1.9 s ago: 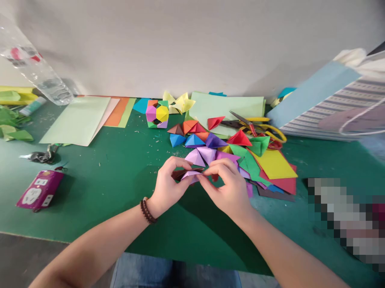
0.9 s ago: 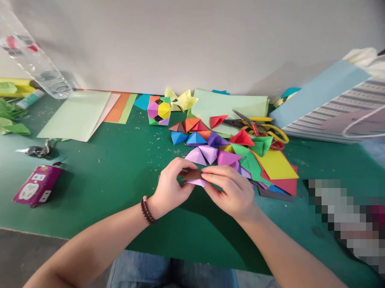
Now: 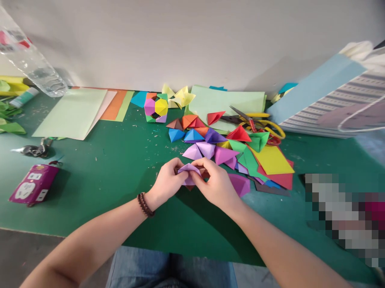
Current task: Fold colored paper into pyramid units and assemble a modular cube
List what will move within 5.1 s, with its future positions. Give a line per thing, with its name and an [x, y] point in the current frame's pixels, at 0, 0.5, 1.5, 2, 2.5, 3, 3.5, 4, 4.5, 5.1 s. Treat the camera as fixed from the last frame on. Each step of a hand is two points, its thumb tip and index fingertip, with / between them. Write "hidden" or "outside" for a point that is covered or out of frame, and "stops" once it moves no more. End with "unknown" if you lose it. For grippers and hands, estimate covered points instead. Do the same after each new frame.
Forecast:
lavender folded paper unit: [189, 172] [192, 171] [197, 167] [195, 175] [195, 168] [203, 160] [223, 152] [206, 160] [199, 167] [191, 170]
brown folded paper unit: [190, 186] [194, 184] [186, 171] [184, 176] [188, 179] [192, 169] [194, 166] [192, 169] [193, 174] [183, 169]
left hand: [187, 174]/[184, 173] [194, 167]/[186, 174] [194, 160]/[196, 167] [185, 150]/[194, 178] [193, 162]/[197, 152] [189, 158]/[200, 157] [193, 171]/[198, 166] [198, 172]/[200, 164] [196, 177]/[205, 159] [187, 176]/[196, 163]
right hand: [191, 170]/[190, 170] [195, 169]/[193, 167] [204, 161]/[199, 156] [195, 169]/[190, 161] [191, 168]/[190, 158] [203, 159]/[204, 162] [224, 149]/[215, 144] [206, 157]/[200, 152] [201, 163]/[198, 152] [197, 165]/[195, 166]

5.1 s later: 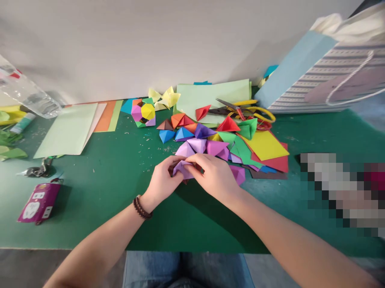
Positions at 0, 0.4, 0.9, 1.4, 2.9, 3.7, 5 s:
lavender folded paper unit: [183, 169] [183, 171] [184, 175] [183, 177] [181, 172] [184, 165] [184, 164]
brown folded paper unit: [176, 170] [179, 172] [181, 171] [178, 175] [188, 174] stops
left hand: [180, 175]/[187, 161] [181, 170]/[182, 165] [179, 174]/[187, 171] [177, 173]/[183, 176] [178, 173]/[182, 166] [154, 116]/[130, 101] [124, 104]/[127, 110]
right hand: [188, 164]/[186, 165] [185, 166]/[189, 169] [191, 168]/[191, 173] [190, 170]/[188, 175] [186, 168]/[186, 171] [191, 159]/[192, 163] [192, 158]/[192, 162]

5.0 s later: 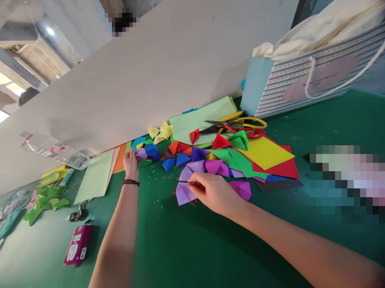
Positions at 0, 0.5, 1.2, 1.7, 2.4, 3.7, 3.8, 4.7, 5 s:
lavender folded paper unit: [185, 192] [189, 189] [191, 195] [190, 196] [196, 201] [197, 207] [197, 207] [185, 214] [185, 214]
brown folded paper unit: [191, 200] [196, 197] [203, 203] [200, 204] [207, 209] [198, 217] [198, 217] [195, 197] [195, 197]
left hand: [133, 148]/[136, 151] [191, 190]/[189, 176] [188, 193]/[186, 199] [185, 190]/[180, 201] [190, 193]/[185, 205] [192, 196]/[194, 202] [191, 195]/[193, 201] [150, 172]/[143, 163] [149, 166]/[140, 155]
right hand: [191, 185]/[191, 189] [191, 184]/[191, 185] [191, 188]/[193, 188] [191, 189]/[191, 191] [197, 192]/[205, 201] [196, 199]/[210, 208] [195, 199]/[207, 208] [181, 177]/[184, 175] [157, 160]/[153, 149]

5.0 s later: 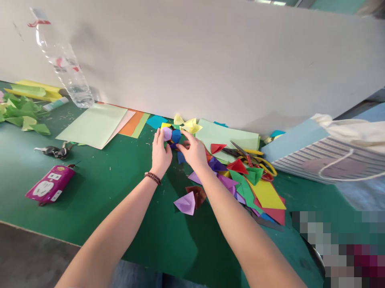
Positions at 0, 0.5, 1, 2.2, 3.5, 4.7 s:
multicolored modular paper cube: [171, 136] [171, 136] [171, 136] [172, 135] [171, 133] [176, 131]
left hand: [166, 145]/[165, 128] [167, 146]/[167, 131] [169, 146]/[165, 129] [169, 144]/[177, 131] [165, 127]/[169, 125] [172, 128]/[169, 122]
right hand: [178, 144]/[180, 131] [176, 140]/[176, 132] [177, 142]/[181, 130] [182, 143]/[177, 129] [177, 121]/[171, 123] [188, 107]/[179, 121]

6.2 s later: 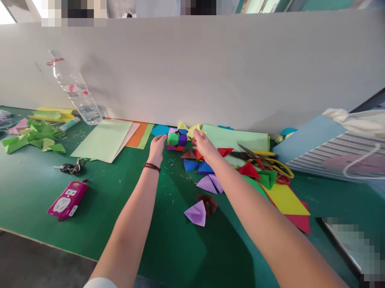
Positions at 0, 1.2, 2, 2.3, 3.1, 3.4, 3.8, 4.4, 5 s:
lavender folded paper unit: [196, 213] [202, 212] [201, 210] [203, 214] [207, 219] stops
brown folded paper unit: [208, 204] [214, 201] [220, 198] [223, 197] [222, 203] [226, 203] [222, 202] [217, 200] [219, 195]
left hand: [167, 133]/[166, 135] [212, 202]/[210, 198] [208, 184]/[203, 191] [210, 188]/[207, 193] [218, 196]/[211, 199] [226, 206]/[213, 201] [221, 200]/[212, 200] [219, 195]/[211, 197] [219, 196]/[212, 193]
right hand: [197, 131]/[192, 130] [223, 197]/[215, 195] [230, 195]/[224, 192] [234, 195]/[228, 185] [227, 198]/[220, 193] [220, 199]/[221, 190] [222, 199]/[222, 191] [223, 199]/[221, 190] [225, 197]/[218, 187]

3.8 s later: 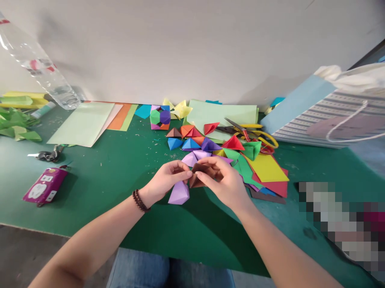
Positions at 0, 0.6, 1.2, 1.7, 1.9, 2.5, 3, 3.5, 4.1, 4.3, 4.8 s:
lavender folded paper unit: [179, 194] [179, 194] [179, 194] [179, 194] [184, 184] [195, 175] [195, 173] [190, 183] [190, 192] [191, 187] [194, 179]
brown folded paper unit: [199, 176] [193, 175] [196, 170] [175, 158] [175, 158] [183, 164] [188, 166] [186, 171] [182, 171] [183, 172] [184, 175]
left hand: [195, 173]/[188, 174] [193, 168]/[186, 172] [193, 169]/[188, 168] [178, 162]/[175, 159] [179, 161]/[177, 155] [188, 168]/[190, 163] [196, 174]/[193, 160] [190, 169]/[195, 173] [188, 165]/[190, 167] [191, 169]/[191, 164] [200, 180]/[203, 176]
right hand: [197, 173]/[198, 164] [197, 172]/[197, 164] [198, 170]/[194, 161] [187, 187]/[186, 172] [193, 183]/[183, 168] [195, 170]/[200, 163] [196, 168]/[198, 162] [193, 181]/[193, 163] [194, 181]/[186, 182] [193, 177]/[187, 176] [195, 173]/[198, 168]

